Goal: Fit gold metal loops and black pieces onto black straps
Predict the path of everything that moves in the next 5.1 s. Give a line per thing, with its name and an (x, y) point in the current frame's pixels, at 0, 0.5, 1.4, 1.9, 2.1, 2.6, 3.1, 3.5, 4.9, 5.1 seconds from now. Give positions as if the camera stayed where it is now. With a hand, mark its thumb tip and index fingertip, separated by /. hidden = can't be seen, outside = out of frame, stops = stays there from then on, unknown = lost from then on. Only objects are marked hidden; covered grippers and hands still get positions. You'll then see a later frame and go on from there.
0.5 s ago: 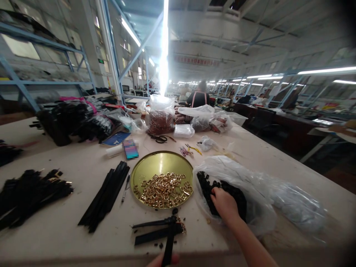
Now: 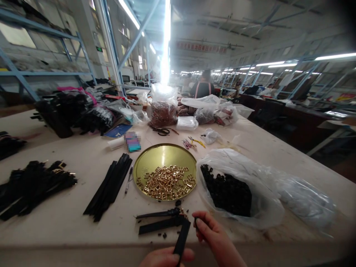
black strap: hidden (177, 242) (180, 247) (179, 251) (180, 251) (180, 247) (179, 253) (177, 250) (161, 223) (159, 219)
small black keeper loop: (195, 222) (190, 230) (191, 235) (191, 236) (188, 241) (189, 235) (182, 247) (182, 243) hidden hidden
gold metal buckle: hidden hidden hidden hidden hidden hidden hidden hidden (179, 184) (179, 196)
right hand: (195, 221)/(192, 218) (192, 226)/(188, 222) (193, 233)/(190, 228) (193, 231)/(190, 228) (189, 240)/(188, 239) (192, 235)/(191, 237) (186, 249)/(183, 242) (185, 243)/(184, 246) (182, 186)/(183, 187) (178, 196)/(182, 201)

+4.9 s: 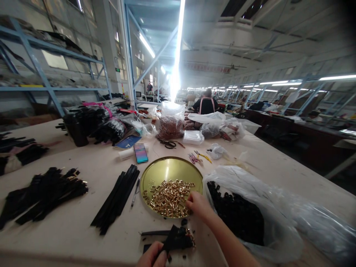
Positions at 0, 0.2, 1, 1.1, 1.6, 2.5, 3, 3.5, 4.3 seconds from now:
black strap: (168, 241) (166, 236) (177, 254) (176, 258) (172, 258) (178, 263) (178, 264) outside outside
gold metal buckle: (186, 200) (187, 213) (187, 257) (188, 256) (187, 264) outside (193, 263) outside outside
right hand: (189, 202)/(191, 203) (187, 213)/(191, 218) (191, 260)/outside (189, 260)/outside outside/(184, 263) outside/(188, 262) (198, 260)/(195, 259) outside/(187, 262) outside/(182, 266)

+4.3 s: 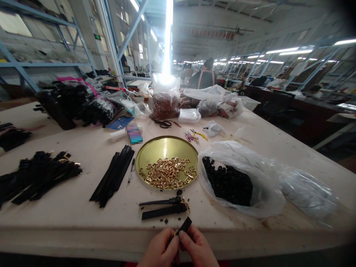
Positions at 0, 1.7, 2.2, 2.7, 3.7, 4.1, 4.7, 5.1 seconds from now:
black strap: (179, 234) hidden hidden (165, 214) (173, 229) stops
gold metal buckle: (177, 233) hidden hidden hidden hidden hidden hidden (175, 224)
small black keeper loop: (179, 192) (179, 192) (178, 193) (184, 200) (181, 221) (179, 226) hidden hidden

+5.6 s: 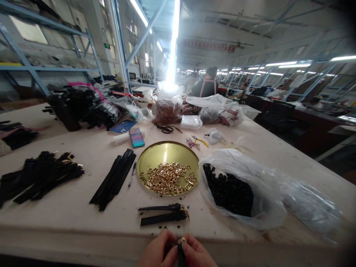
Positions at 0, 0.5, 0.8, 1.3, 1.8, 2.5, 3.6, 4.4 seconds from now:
black strap: (179, 251) (176, 248) (175, 251) (178, 255) (181, 264) (181, 261) (171, 226) (159, 225)
gold metal buckle: (182, 240) (191, 239) (191, 242) hidden hidden hidden (185, 223) hidden
left hand: (176, 245)/(175, 249) (179, 253)/(182, 253) outside/(179, 252) outside/(183, 257) outside/(183, 257) outside (172, 230)/(172, 229) (116, 179)/(115, 183)
right hand: (185, 245)/(184, 250) (184, 239)/(185, 232) (182, 245)/(186, 243) (185, 253)/(182, 254) outside/(186, 266) (187, 261)/(185, 266) (184, 221)/(181, 222) (187, 208)/(184, 204)

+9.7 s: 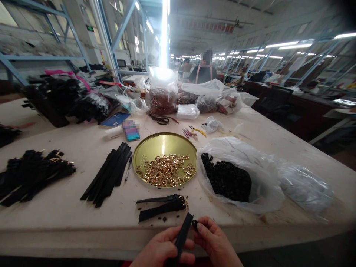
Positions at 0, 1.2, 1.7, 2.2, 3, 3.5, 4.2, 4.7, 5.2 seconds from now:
black strap: (181, 239) (182, 236) (183, 235) (181, 231) (181, 226) (175, 222) (168, 216) (177, 225) (174, 230)
gold metal buckle: hidden hidden hidden hidden hidden hidden (178, 205) (174, 226) (175, 227)
left hand: (183, 255)/(191, 230) (180, 239)/(185, 233) (178, 236)/(177, 245) (178, 234)/(177, 243) unknown
right hand: (197, 225)/(198, 226) (199, 229)/(195, 219) (195, 228)/(198, 226) (195, 221)/(193, 216) (184, 235)/(178, 227) (186, 170)/(185, 169) (179, 200)/(179, 198) (174, 230)/(172, 223) (180, 218)/(180, 227)

